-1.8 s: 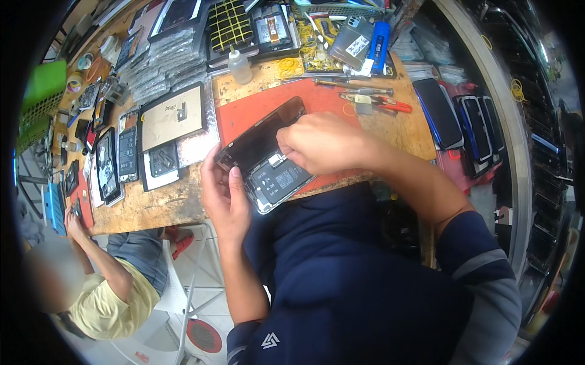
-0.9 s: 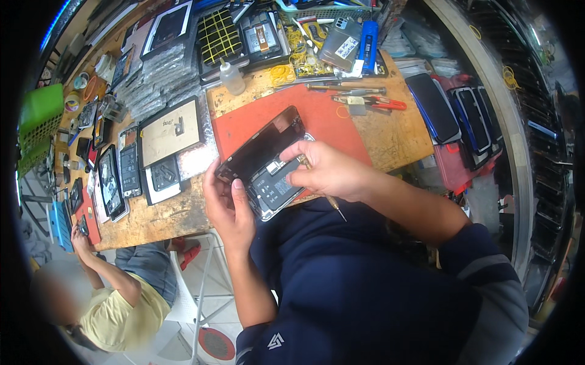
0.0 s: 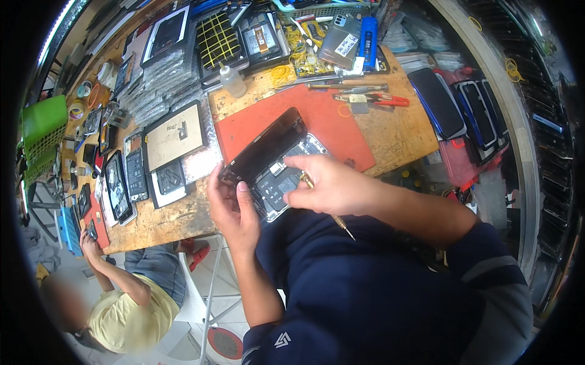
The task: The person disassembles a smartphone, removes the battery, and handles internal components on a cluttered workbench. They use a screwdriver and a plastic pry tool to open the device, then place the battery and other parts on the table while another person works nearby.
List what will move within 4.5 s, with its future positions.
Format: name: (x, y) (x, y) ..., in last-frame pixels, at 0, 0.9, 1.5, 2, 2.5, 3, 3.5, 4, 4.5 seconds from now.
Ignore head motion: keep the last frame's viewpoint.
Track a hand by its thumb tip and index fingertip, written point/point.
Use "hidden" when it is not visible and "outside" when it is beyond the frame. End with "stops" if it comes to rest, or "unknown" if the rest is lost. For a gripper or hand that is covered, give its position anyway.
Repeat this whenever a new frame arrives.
opened smartphone body: (285, 180) (287, 181) (298, 175) (309, 152) (293, 160) (258, 119) (247, 127) stops
smartphone screen panel: (263, 148) (260, 145) (273, 143) (260, 148) (360, 103) (317, 165) (320, 168) stops
left hand: (240, 184)/(219, 163) (236, 182)/(215, 159) (248, 161)/(235, 148) (292, 180)/(274, 154) (291, 182)/(276, 138) (266, 147)/(265, 132) (290, 150)/(264, 116) (293, 147)/(247, 112) (293, 148)/(248, 111)
right hand: (284, 197)/(284, 163) (311, 147)/(314, 147) (322, 132)/(328, 133) (315, 144)/(305, 151) (384, 113)/(381, 121) (350, 150)/(352, 149) (313, 102)/(309, 91) (283, 120)/(274, 108) (280, 125)/(268, 112)

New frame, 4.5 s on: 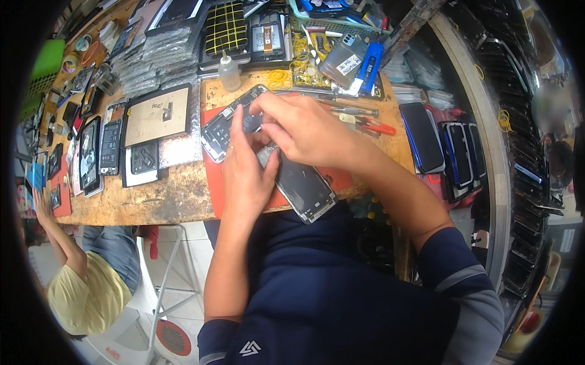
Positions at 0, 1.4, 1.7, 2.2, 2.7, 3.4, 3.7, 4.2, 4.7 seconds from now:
left hand: (274, 154)/(238, 107) (275, 154)/(242, 107) (275, 154)/(239, 109) (267, 150)/(239, 107) (246, 144)/(238, 123) (251, 147)/(248, 126) (259, 149)/(257, 129) (261, 151)/(255, 125) (252, 148)/(251, 127)
right hand: (268, 128)/(259, 112) (266, 130)/(266, 117) (268, 130)/(259, 115) (275, 126)/(274, 110) (272, 125)/(274, 113) (273, 127)/(272, 114) (271, 142)/(265, 130) (275, 131)/(276, 114) (288, 109)/(292, 99)

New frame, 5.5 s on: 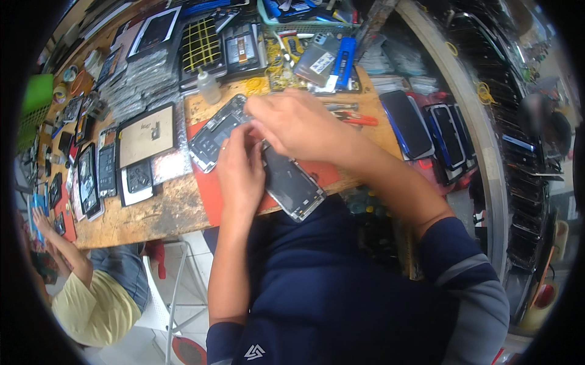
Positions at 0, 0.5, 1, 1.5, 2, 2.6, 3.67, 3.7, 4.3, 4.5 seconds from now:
left hand: (252, 145)/(246, 126) (249, 152)/(244, 135) (249, 152)/(244, 134) (253, 151)/(247, 132) (254, 150)/(247, 129) (250, 147)/(245, 130) (253, 153)/(247, 134) (254, 153)/(248, 135) (261, 153)/(257, 130) (261, 153)/(253, 128)
right hand: (262, 123)/(252, 112) (334, 122)/(336, 105) (291, 109)/(292, 106) (288, 99)/(291, 90) (264, 122)/(264, 108) (271, 122)/(265, 105) (271, 126)/(272, 114) (271, 127)/(272, 114) (282, 125)/(273, 108) (285, 125)/(279, 109)

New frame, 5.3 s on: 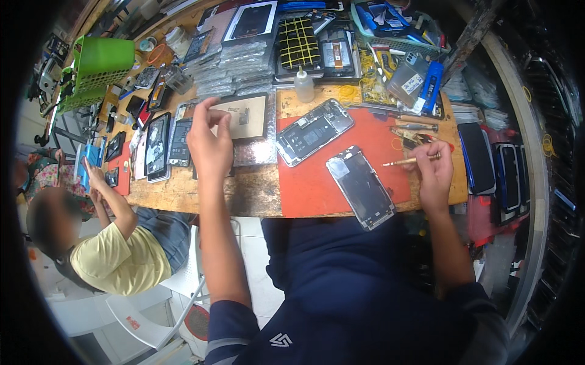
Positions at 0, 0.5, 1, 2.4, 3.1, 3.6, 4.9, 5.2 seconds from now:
smartphone screen panel: (360, 188) (360, 188) (360, 188) (357, 188) (361, 189) (363, 185) (383, 176) (360, 151)
slim brass screwdriver: (411, 161) (409, 166) (411, 165) (431, 153) stops
small earpiece flex cable part: (348, 152) (348, 152) (348, 152) (339, 158) (336, 155) (333, 152) hidden hidden
left hand: (226, 116)/(217, 99) (219, 117)/(215, 97) (212, 112)/(206, 99) (329, 167)/(326, 161) (337, 163)/(342, 148) (331, 156)/(331, 147) (302, 124)/(298, 118) (348, 179)/(349, 170)
right hand: (419, 151)/(424, 150) (414, 157)/(418, 158) (415, 157)/(419, 157) (359, 228)/(377, 186) (367, 224)/(378, 185) (378, 216)/(384, 177) (391, 208)/(407, 166) (369, 200)/(398, 156)

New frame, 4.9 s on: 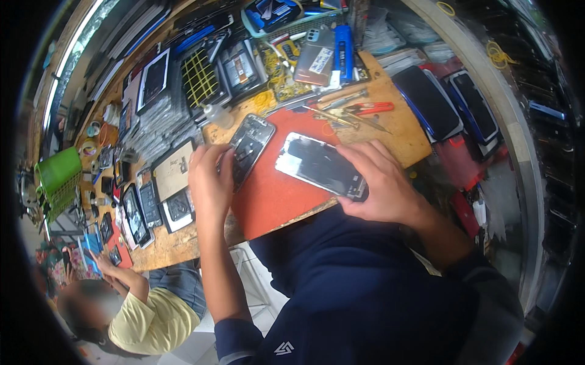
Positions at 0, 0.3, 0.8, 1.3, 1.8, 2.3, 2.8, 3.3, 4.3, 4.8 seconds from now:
smartphone screen panel: (322, 167) (283, 157) (253, 173) (265, 229) (264, 179) (298, 181) (309, 171) (305, 168) (244, 61) (263, 67)
left hand: (231, 151)/(227, 146) (283, 187)/(284, 176) (257, 201)/(260, 196) (262, 232)/(257, 223) (254, 204)/(258, 194) (277, 195)/(291, 185) (286, 181)/(298, 180) (287, 180)/(297, 179) (239, 184)/(251, 196) (236, 188)/(247, 196)
right hand: (346, 194)/(340, 148) (314, 198)/(316, 147) (315, 184)/(305, 183) (312, 191)/(302, 190) (315, 198)/(311, 202) (320, 203)/(321, 207) (335, 184)/(334, 199) (310, 212)/(311, 198) (256, 64)/(255, 71) (284, 83)/(282, 91)

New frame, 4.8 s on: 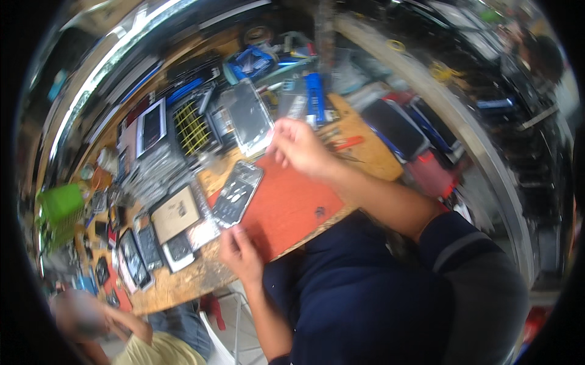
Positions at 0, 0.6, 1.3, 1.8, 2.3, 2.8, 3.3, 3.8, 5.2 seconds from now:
smartphone screen panel: (248, 117) (263, 187) (276, 212) (299, 198) (298, 199) (295, 200) (256, 189) (253, 200) (291, 209)
black pad with blue edge: (395, 130) (390, 127) (309, 200) (298, 206) stops
left hand: (232, 227)/(243, 234) (258, 216)/(260, 216) (238, 224)/(240, 218) (290, 215)/(280, 191) (280, 219)/(273, 199) (287, 226)/(272, 184) (237, 195)/(232, 177) (222, 199)/(225, 188) (269, 236)/(261, 220)
right hand: (268, 130)/(266, 137) (402, 158)/(406, 148) (344, 200)/(334, 188) (406, 155)/(406, 146) (408, 154)/(412, 144) (416, 154)/(421, 147) (455, 126)/(461, 113) (435, 138)/(444, 121) (309, 194)/(302, 181)

